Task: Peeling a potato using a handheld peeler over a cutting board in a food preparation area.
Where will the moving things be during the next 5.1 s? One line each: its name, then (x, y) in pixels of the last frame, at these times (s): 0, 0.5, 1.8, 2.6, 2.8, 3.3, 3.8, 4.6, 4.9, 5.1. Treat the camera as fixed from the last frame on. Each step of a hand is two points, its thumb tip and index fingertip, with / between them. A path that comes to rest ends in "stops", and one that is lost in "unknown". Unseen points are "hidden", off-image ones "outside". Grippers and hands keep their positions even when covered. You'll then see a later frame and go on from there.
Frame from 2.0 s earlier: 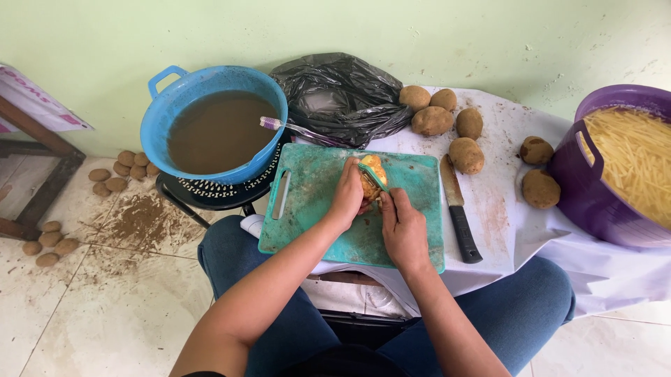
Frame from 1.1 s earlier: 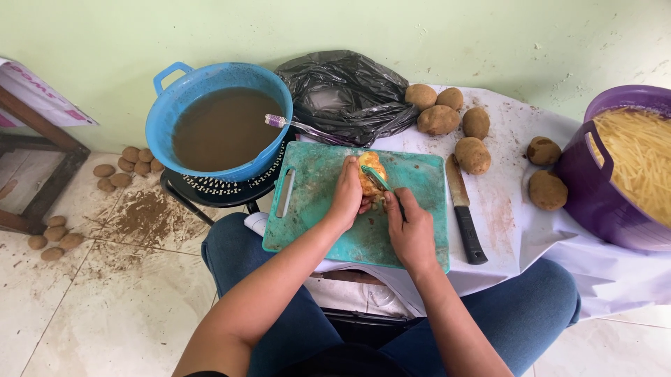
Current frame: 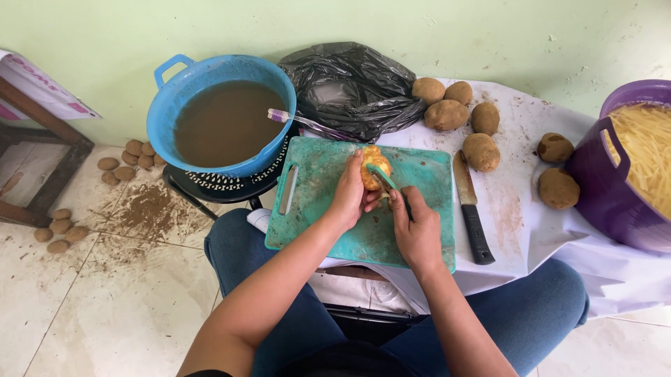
partly peeled potato: (374, 169) (378, 172) (381, 176) (375, 179) (376, 179) (376, 177) (381, 184) (375, 181) stops
green handheld peeler: (389, 183) (395, 180) (409, 173) (387, 184) (387, 185) (392, 183) (404, 176) (398, 181) stops
left hand: (362, 153)/(371, 158) (369, 154)/(374, 164) (369, 153)/(380, 157) (364, 154)/(381, 158) (364, 156)/(380, 159) (367, 155)/(383, 158) (372, 161)/(387, 163) (365, 160)/(378, 169) (368, 163)/(377, 173) (364, 161)/(376, 175)
right hand: (395, 195)/(396, 201) (400, 192)/(400, 199) (419, 183)/(409, 193) (396, 198)/(391, 202) (394, 197)/(392, 202) (400, 196)/(396, 200) (410, 187)/(405, 193) (410, 191)/(401, 200) stops

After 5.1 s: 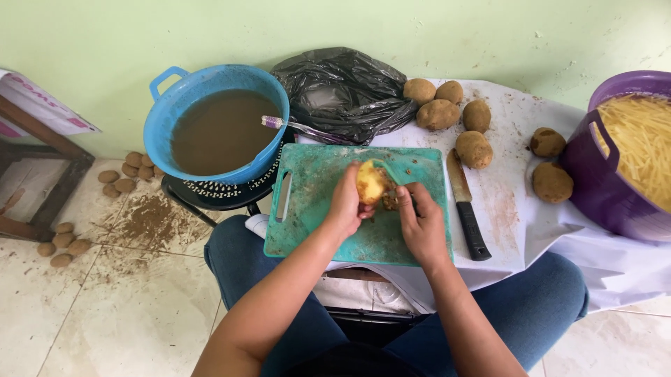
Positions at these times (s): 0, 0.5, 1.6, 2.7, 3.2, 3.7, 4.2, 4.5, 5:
partly peeled potato: (369, 183) (370, 186) (367, 179) (376, 186) (383, 196) (369, 180) (369, 183) (369, 182) (376, 187)
green handheld peeler: (392, 178) (393, 178) (382, 183) (401, 175) (407, 163) (383, 179) (389, 175) (390, 172) (414, 163)
left hand: (357, 161)/(369, 174) (360, 162)/(372, 176) (359, 155)/(373, 161) (370, 163)/(382, 169) (375, 167)/(387, 173) (362, 154)/(374, 163) (366, 159)/(371, 164) (367, 157)/(374, 164) (371, 161)/(384, 169)
right hand: (401, 189)/(396, 199) (401, 188)/(398, 195) (390, 195)/(389, 200) (403, 184)/(403, 187) (411, 178)/(409, 182) (388, 192)/(388, 198) (393, 187)/(395, 192) (394, 186)/(397, 189) (417, 178)/(412, 184)

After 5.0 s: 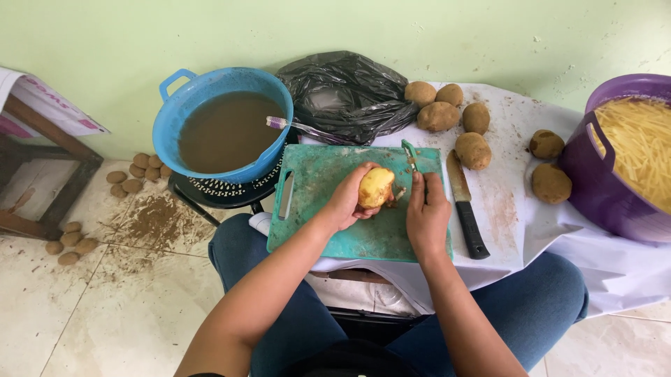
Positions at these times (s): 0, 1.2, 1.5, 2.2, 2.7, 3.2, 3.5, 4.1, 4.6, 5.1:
partly peeled potato: (375, 187) (352, 171) (357, 174) (357, 172) (361, 175) (359, 173) (362, 177) (369, 182) stops
green handheld peeler: (412, 163) (397, 180) (396, 177) (381, 182) (375, 190) (382, 180) (379, 182) (393, 173) (380, 182) (381, 180)
left hand: (370, 162)/(382, 170) (344, 155)/(349, 157) (356, 160)/(359, 159) (348, 154)/(364, 160) (353, 153)/(373, 167) (352, 148)/(359, 160) (358, 155)/(361, 165) (366, 160)/(370, 168) (360, 155)/(371, 161) (359, 161)/(371, 168)
right hand: (415, 178)/(410, 185) (395, 184)/(398, 200) (392, 184)/(394, 197) (387, 189)/(385, 201) (378, 199)/(382, 204) (390, 191)/(390, 202) (383, 195)/(389, 201) (403, 180)/(398, 198) (386, 192)/(388, 204) (389, 189)/(388, 204)

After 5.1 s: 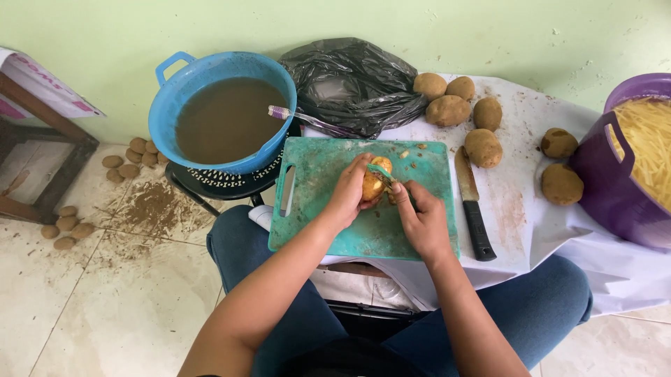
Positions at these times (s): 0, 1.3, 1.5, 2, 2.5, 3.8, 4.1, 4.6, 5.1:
partly peeled potato: (375, 178) (378, 185) (378, 184) (379, 185) (387, 191) (369, 173) (384, 187) (374, 175) (379, 178)
green handheld peeler: (389, 177) (398, 172) (398, 171) (398, 172) (409, 167) (386, 179) (409, 161) (388, 173) (405, 163)
left hand: (366, 156)/(378, 163) (377, 163)/(381, 157) (376, 163)/(382, 159) (377, 162)/(384, 159) (385, 164)/(395, 171) (367, 152)/(377, 168) (383, 161)/(389, 176) (366, 154)/(375, 169) (374, 159)/(384, 169)
right hand: (397, 187)/(396, 203) (403, 181)/(405, 198) (404, 180)/(406, 195) (402, 183)/(408, 188) (418, 173)/(415, 192) (393, 189)/(396, 199) (414, 173)/(412, 190) (394, 186)/(400, 201) (413, 173)/(410, 196)

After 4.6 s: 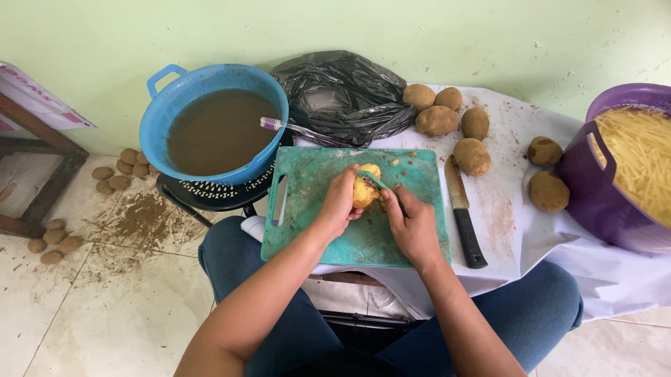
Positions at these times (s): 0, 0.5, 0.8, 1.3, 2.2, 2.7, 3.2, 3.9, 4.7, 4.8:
partly peeled potato: (366, 185) (371, 188) (368, 181) (372, 187) (361, 179) (364, 184) (373, 188) (365, 184) (368, 190) (378, 202)
green handheld peeler: (380, 183) (396, 173) (378, 188) (387, 177) (384, 181) (385, 182) (406, 169) (392, 180) (389, 179) (402, 169)
left hand: (357, 165)/(367, 179) (365, 170)/(376, 179) (355, 161)/(371, 170) (363, 166)/(375, 180) (351, 159)/(365, 166) (358, 165)/(368, 173) (365, 166)/(372, 175) (360, 162)/(369, 170) (367, 168)/(373, 177) (374, 172)/(381, 181)
right hand: (385, 195)/(392, 211) (404, 183)/(402, 206) (383, 197)/(390, 215) (392, 189)/(397, 208) (393, 190)/(395, 211) (393, 187)/(397, 205) (417, 175)/(408, 200) (400, 192)/(399, 209) (394, 187)/(401, 203) (404, 180)/(408, 198)

